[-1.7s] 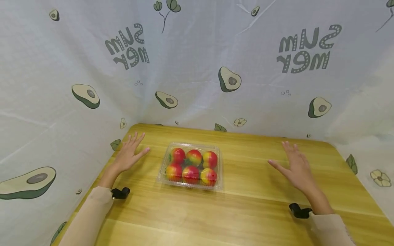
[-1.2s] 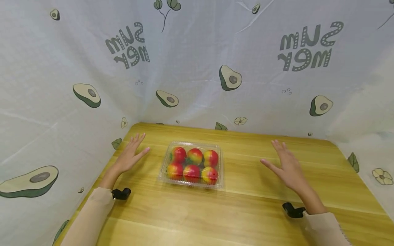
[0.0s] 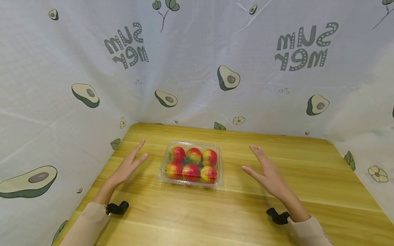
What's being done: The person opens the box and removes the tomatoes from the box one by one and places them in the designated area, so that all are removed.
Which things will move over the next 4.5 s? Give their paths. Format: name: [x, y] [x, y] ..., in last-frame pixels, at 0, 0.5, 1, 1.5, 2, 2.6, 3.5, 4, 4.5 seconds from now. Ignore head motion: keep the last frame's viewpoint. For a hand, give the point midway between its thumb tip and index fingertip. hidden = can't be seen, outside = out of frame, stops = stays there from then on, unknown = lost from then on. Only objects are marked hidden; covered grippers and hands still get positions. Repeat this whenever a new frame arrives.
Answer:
left hand: [151, 147] [154, 151] [155, 156] [156, 159] [157, 164] [160, 168] [164, 176] stops

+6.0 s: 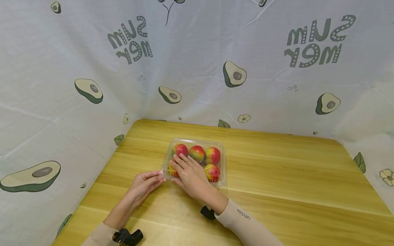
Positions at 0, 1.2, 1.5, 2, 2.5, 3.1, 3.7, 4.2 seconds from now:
right hand: [177, 172] [176, 171] [177, 170] [179, 162] [182, 155] [186, 149] [190, 147] [191, 140]

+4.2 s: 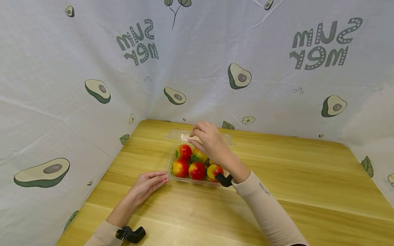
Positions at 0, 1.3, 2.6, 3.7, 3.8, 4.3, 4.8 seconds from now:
clear plastic clamshell box: [199, 157] [198, 154] [199, 151] [200, 148] stops
right hand: [196, 140] [213, 122] [230, 116] [238, 108] stops

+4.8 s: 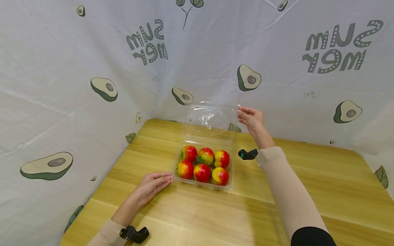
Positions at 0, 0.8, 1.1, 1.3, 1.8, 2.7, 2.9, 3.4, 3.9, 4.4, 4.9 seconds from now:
right hand: [246, 109] [246, 116] [246, 118] [246, 119] [246, 123] [245, 130] [245, 132] [244, 135] [245, 134] [248, 132] [251, 130]

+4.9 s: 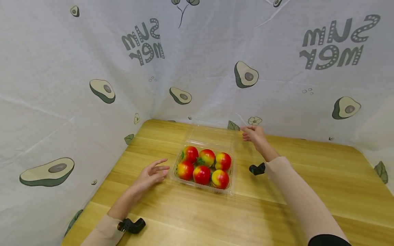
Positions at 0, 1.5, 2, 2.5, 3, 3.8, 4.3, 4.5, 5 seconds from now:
left hand: [173, 167] [180, 151] [184, 153] stops
right hand: [250, 128] [247, 143] [241, 157] [234, 169] [231, 173] [227, 180] stops

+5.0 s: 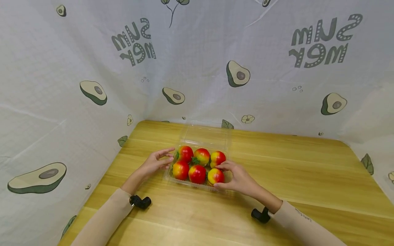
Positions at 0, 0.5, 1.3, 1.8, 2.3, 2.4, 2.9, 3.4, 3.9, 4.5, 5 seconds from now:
red and yellow tomato: [215, 178] [217, 176] [217, 175] [217, 175] [218, 173] [219, 172] [222, 165] [231, 160] [237, 155] [242, 150] [244, 149]
right hand: [222, 179] [223, 177] [224, 175] [225, 176] [228, 172] [228, 171] [236, 164] [244, 160] [251, 156] [256, 151] [258, 150]

